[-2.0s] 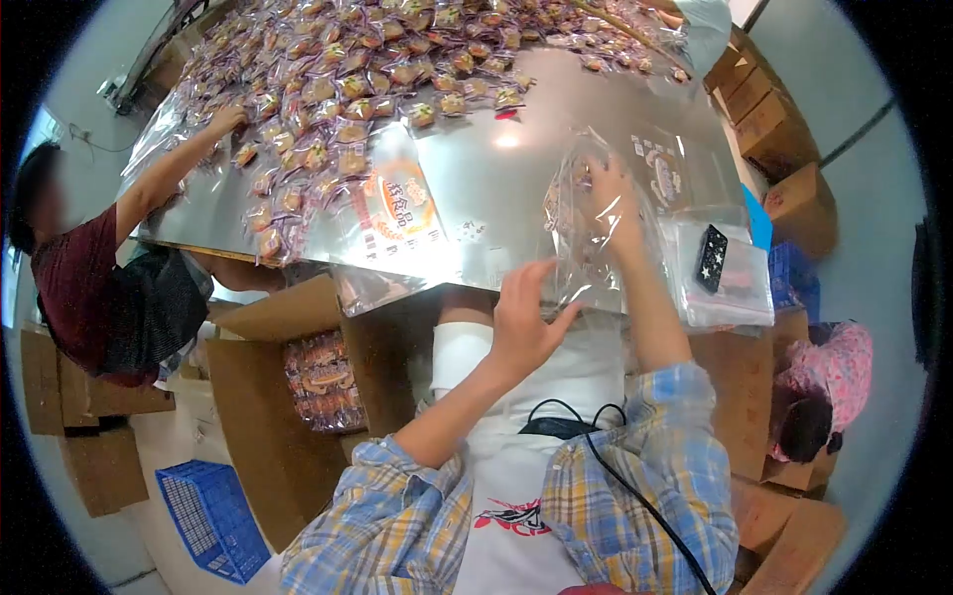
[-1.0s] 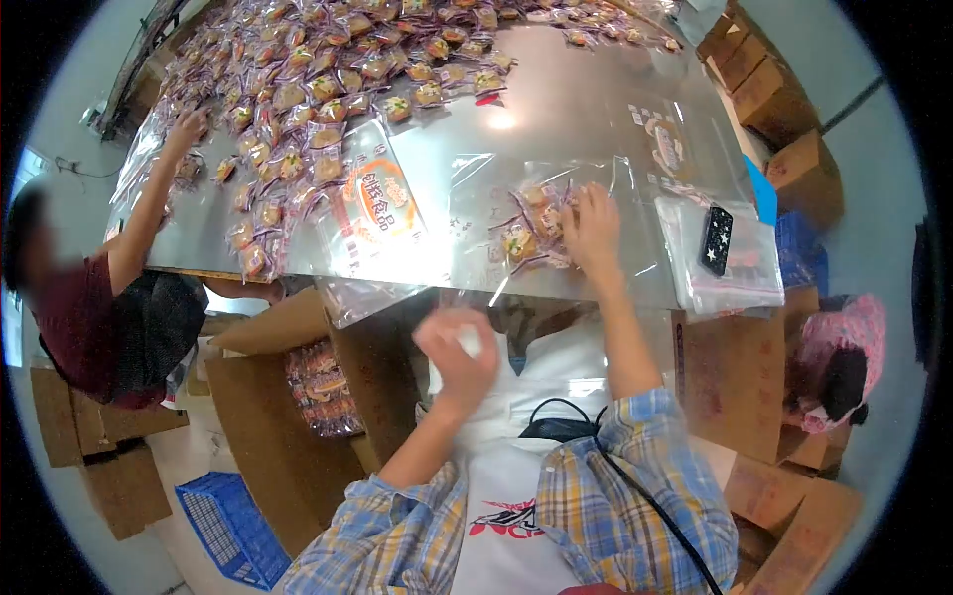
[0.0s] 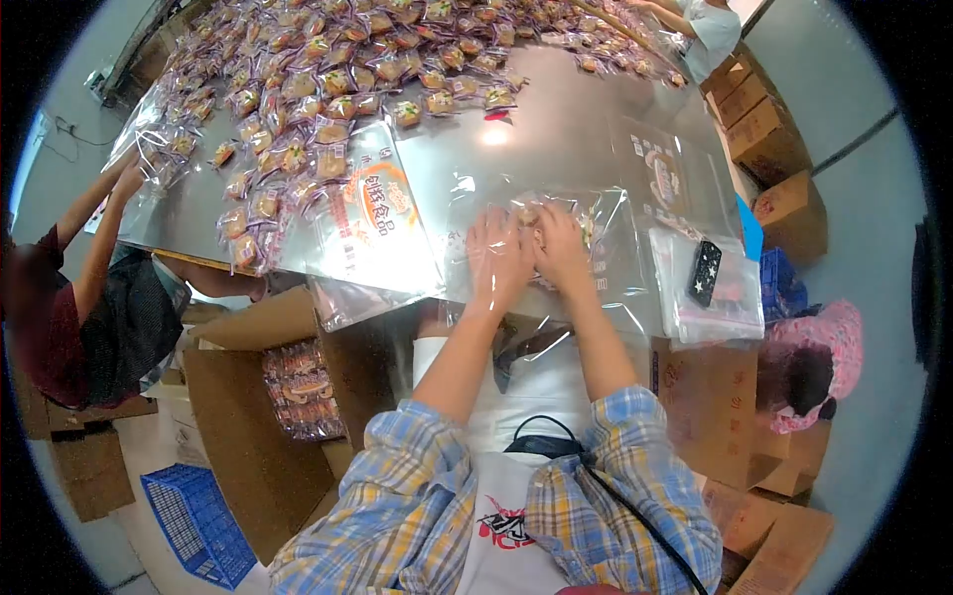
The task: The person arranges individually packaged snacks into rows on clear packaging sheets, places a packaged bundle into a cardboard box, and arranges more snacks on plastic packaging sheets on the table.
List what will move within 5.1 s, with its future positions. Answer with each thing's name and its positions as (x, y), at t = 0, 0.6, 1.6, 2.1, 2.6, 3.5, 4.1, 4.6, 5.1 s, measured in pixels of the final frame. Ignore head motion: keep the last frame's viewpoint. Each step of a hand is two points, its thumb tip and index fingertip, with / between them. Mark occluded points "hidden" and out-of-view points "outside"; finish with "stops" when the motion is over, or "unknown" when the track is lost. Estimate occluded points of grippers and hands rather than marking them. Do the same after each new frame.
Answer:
clear plastic packaging bag: (551, 268) (548, 261) (553, 258) (544, 255) (540, 254) (521, 244) (527, 240) (519, 237) (526, 232)
purple-wrapped snack cake: (517, 264) (519, 274) (516, 259) (517, 253) (505, 233) (455, 222) (447, 203) stops
purple-wrapped snack cake: hidden hidden hidden hidden hidden hidden (543, 235) (516, 221) (492, 209)
left hand: (531, 234)/(512, 209) (519, 229)/(495, 184) (523, 217)/(501, 204) (495, 202)/(467, 199) (513, 257)/(484, 226) (507, 296)/(511, 280) (436, 211)/(408, 194) (447, 216)/(445, 189) (450, 216)/(443, 192)
right hand: (532, 233)/(538, 209) (518, 266)/(531, 226) (526, 251)/(535, 229) (527, 247)/(539, 226) (506, 241)/(515, 211) (460, 216)/(433, 190) (452, 224)/(456, 185) (491, 232)/(493, 190) (490, 204)/(499, 190)

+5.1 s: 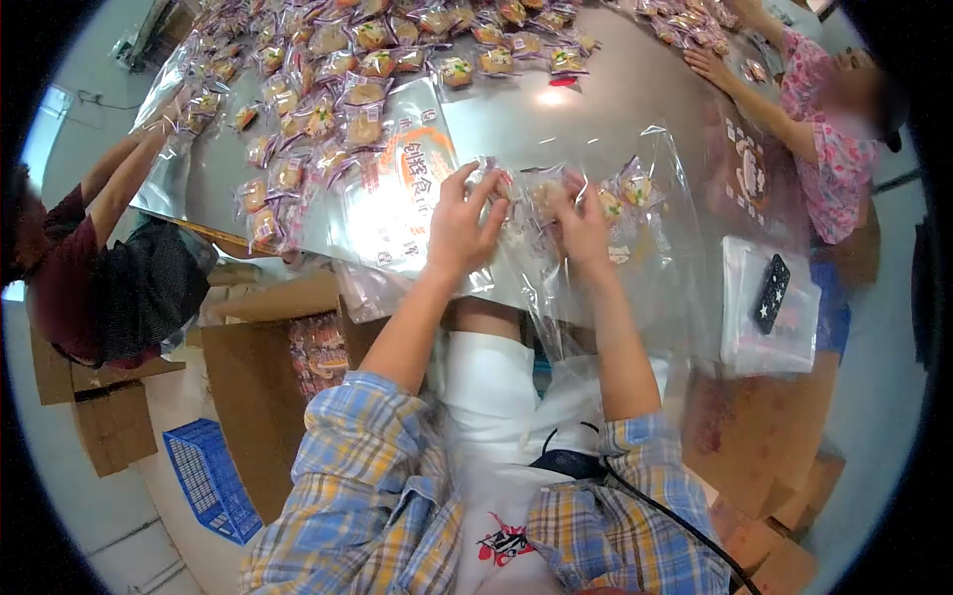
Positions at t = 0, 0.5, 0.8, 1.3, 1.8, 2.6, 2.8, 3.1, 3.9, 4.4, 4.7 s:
clear plastic packaging bag: (593, 231) (593, 225) (602, 226) (596, 229) (606, 235) (609, 243) (611, 243) (613, 242) (617, 244) (616, 241) (611, 238)
purple-wrapped snack cake: (499, 190) (493, 188) (500, 187) (498, 191) (503, 195) (496, 202) (496, 205) (496, 202) (516, 202) (516, 201) (512, 209)
purple-wrapped snack cake: (554, 196) (527, 196) (549, 195) (532, 191) (544, 200) (555, 203) (558, 202) (549, 206) (551, 215) (543, 208) (543, 208)
purple-wrapped snack cake: (608, 204) (608, 204) (608, 204) (608, 204) (608, 204) (608, 204) (608, 204) (608, 204) (608, 204) (609, 224) (600, 232)
left hand: (504, 203)/(496, 173) (501, 205)/(493, 173) (498, 204)/(493, 177) (495, 194)/(461, 157) (508, 211)/(485, 163) (513, 211)/(490, 165) (515, 212)/(491, 167) (516, 215)/(479, 159) (517, 214)/(512, 174) (518, 217)/(520, 186) (520, 218)/(511, 177)
right hand: (553, 191)/(563, 173) (524, 224)/(545, 174) (548, 202)/(558, 181) (527, 199)/(536, 175) (545, 224)/(560, 192) (522, 234)/(534, 207) (526, 238)/(533, 216) (523, 237)/(540, 189) (539, 235)/(542, 202) (617, 239)/(640, 210) (612, 234)/(640, 214)

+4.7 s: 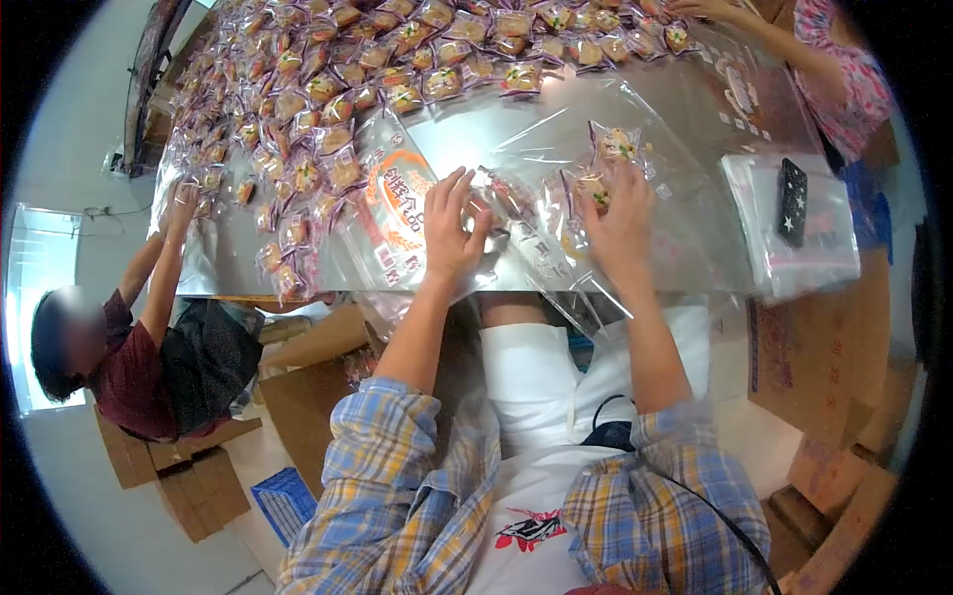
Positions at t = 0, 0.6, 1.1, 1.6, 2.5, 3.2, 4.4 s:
purple-wrapped snack cake: (591, 193) (530, 168) (530, 175) (538, 174) (521, 171) stops
purple-wrapped snack cake: (616, 146) (616, 146) (616, 146) (616, 146) (616, 146) (571, 161) (550, 153)
left hand: (490, 207)/(471, 173) (483, 204)/(454, 174) (460, 198)/(453, 202) (471, 197)/(458, 183) (464, 191)/(449, 167) (454, 189)/(446, 183) (458, 188)/(447, 182)
right hand: (591, 193)/(612, 164) (541, 195)/(547, 157) (552, 196)/(548, 171) (535, 188)/(549, 163) (542, 193)/(535, 155) (585, 165)/(621, 142) (563, 170)/(568, 154)

